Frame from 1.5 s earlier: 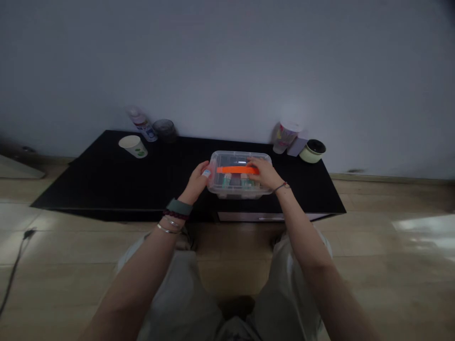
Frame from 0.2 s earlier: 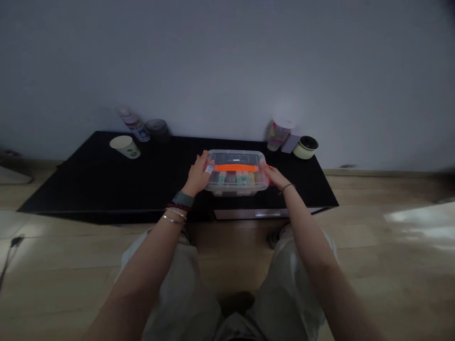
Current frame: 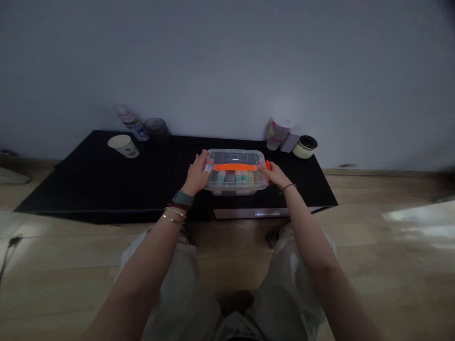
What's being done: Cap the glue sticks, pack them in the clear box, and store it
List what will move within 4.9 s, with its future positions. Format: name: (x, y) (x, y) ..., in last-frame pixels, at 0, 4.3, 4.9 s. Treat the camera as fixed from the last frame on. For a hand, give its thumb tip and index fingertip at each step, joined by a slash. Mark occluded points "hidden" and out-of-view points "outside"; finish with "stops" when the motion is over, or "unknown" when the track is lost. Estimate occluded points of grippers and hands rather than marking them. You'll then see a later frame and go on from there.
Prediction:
clear plastic box with orange latches: (236, 176) (236, 173) (273, 226)
clear lid with orange handle: (236, 168) (235, 162) (273, 217)
white drawer: (263, 212) (264, 237) (273, 248)
left hand: (214, 161)/(209, 150) (230, 267)/(234, 263) (223, 280)/(232, 271)
right hand: (257, 165)/(260, 166) (241, 167)/(242, 160) (275, 226)/(272, 216)

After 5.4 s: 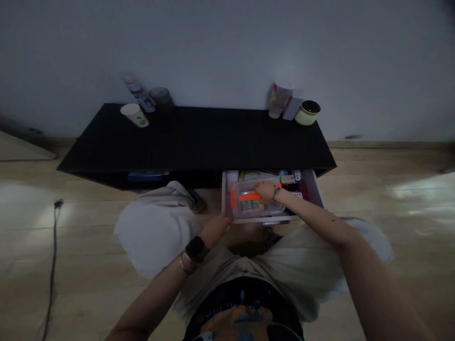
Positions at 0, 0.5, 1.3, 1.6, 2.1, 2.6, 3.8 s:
clear plastic box with orange latches: (256, 201) (251, 206) (249, 193) (248, 184) hidden hidden hidden
clear lid with orange handle: (256, 197) (251, 202) (249, 190) (248, 181) hidden hidden hidden
white drawer: (270, 197) (271, 197) (271, 191) (272, 185) (271, 179) (271, 176) (265, 165)
left hand: (226, 225)/(231, 225) (225, 227)/(230, 226) (225, 206)/(235, 186) (227, 195)/(237, 175) (227, 183)/(235, 166) (227, 174)/(234, 166) (195, 98)/(194, 82)
right hand: (261, 201)/(257, 192) (255, 207)/(251, 199) (260, 211)/(244, 191) (260, 200)/(245, 180) (258, 187)/(244, 170) (254, 175)/(243, 171) (260, 104)/(258, 78)

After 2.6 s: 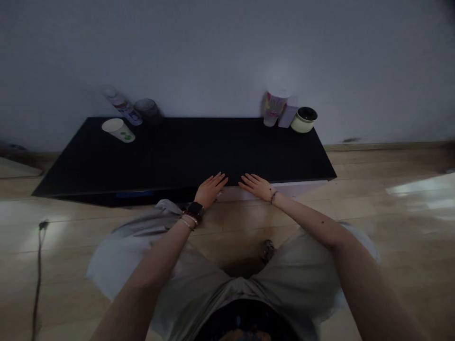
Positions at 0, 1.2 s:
left hand: (221, 190)/(228, 180) (176, 117)/(174, 99)
right hand: (250, 189)/(238, 184) (250, 122)/(247, 93)

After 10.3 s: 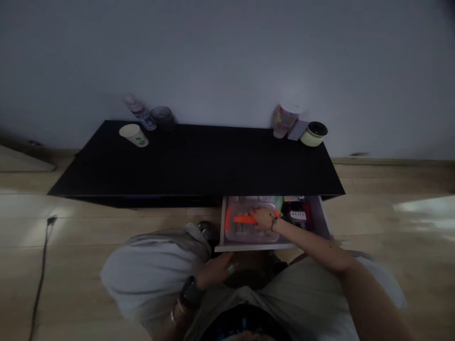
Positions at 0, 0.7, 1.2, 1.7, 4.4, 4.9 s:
clear plastic box with orange latches: (251, 223) (253, 174) (239, 161) (241, 159) (227, 153) (227, 152)
clear lid with orange handle: (251, 220) (253, 165) (239, 153) (241, 152) (286, 158) (286, 158)
white drawer: (274, 224) (266, 209) (261, 200) stops
right hand: (256, 225)/(252, 216) (256, 171)/(256, 163) (243, 156)/(241, 150) (267, 151)/(271, 155) unknown

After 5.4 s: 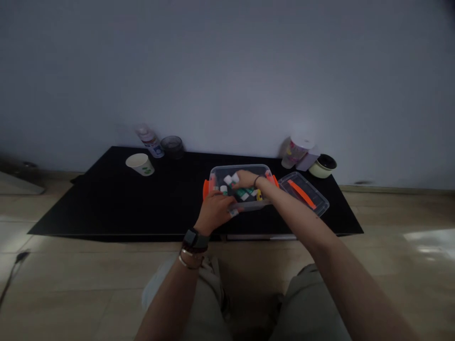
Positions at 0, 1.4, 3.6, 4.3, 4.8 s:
clear plastic box with orange latches: (240, 189) (194, 173) stops
green glue stick: (245, 187) (251, 204) (264, 197) (271, 197) (271, 197)
green glue stick: (238, 190) (244, 203) (224, 218) (286, 249) (253, 298)
white glue cap: (235, 178) (252, 185) (269, 165) stops
white glue cap: (228, 180) (242, 189) (225, 203) (285, 232) (398, 192)
left hand: (241, 209)/(236, 207) (252, 199)/(253, 201) (242, 212)/(234, 211) (278, 254)/(274, 242) (239, 261)/(245, 269)
right hand: (232, 189)/(237, 184) (240, 185)/(249, 191) (260, 193)/(266, 194) (269, 234)/(276, 236) (355, 187)/(337, 196)

